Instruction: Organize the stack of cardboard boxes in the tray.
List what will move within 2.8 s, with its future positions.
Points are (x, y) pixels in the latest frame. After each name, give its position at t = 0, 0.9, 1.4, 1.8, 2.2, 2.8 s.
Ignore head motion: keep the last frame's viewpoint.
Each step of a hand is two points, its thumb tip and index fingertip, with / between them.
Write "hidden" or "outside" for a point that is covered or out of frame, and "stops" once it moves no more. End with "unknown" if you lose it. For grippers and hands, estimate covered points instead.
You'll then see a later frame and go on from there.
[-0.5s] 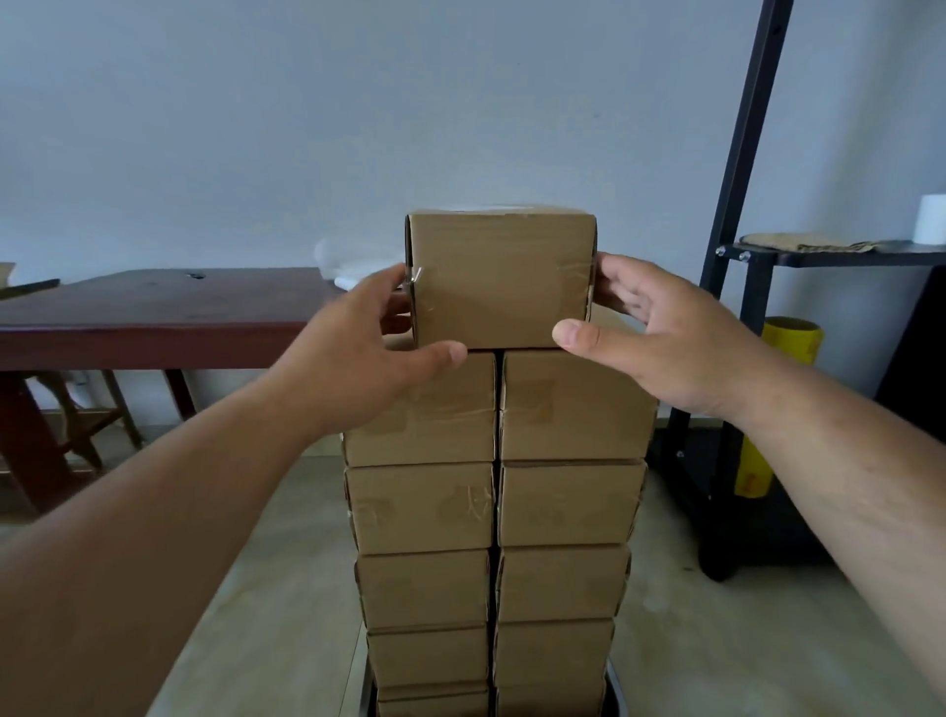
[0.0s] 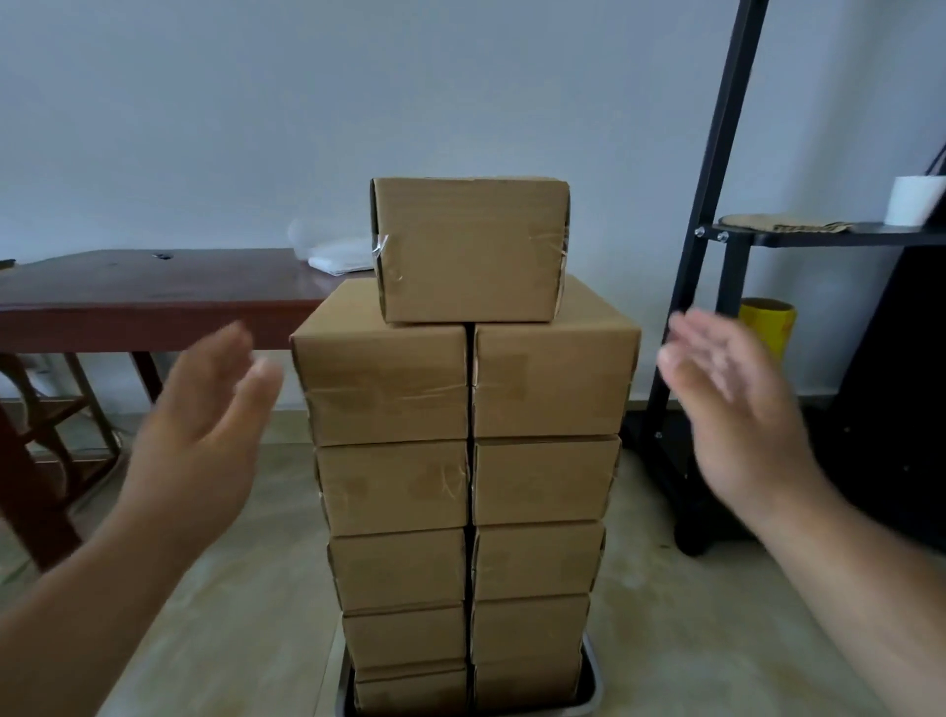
left hand: (284, 371)/(258, 327) outside/(313, 659) outside/(358, 692) outside/(356, 693) outside/(344, 673) (294, 546)/(265, 504)
right hand: (664, 348)/(680, 309) (612, 703)/(637, 631) (564, 714)/(586, 667) (561, 705)/(585, 688) (561, 707)/(589, 694) (590, 549)/(623, 486)

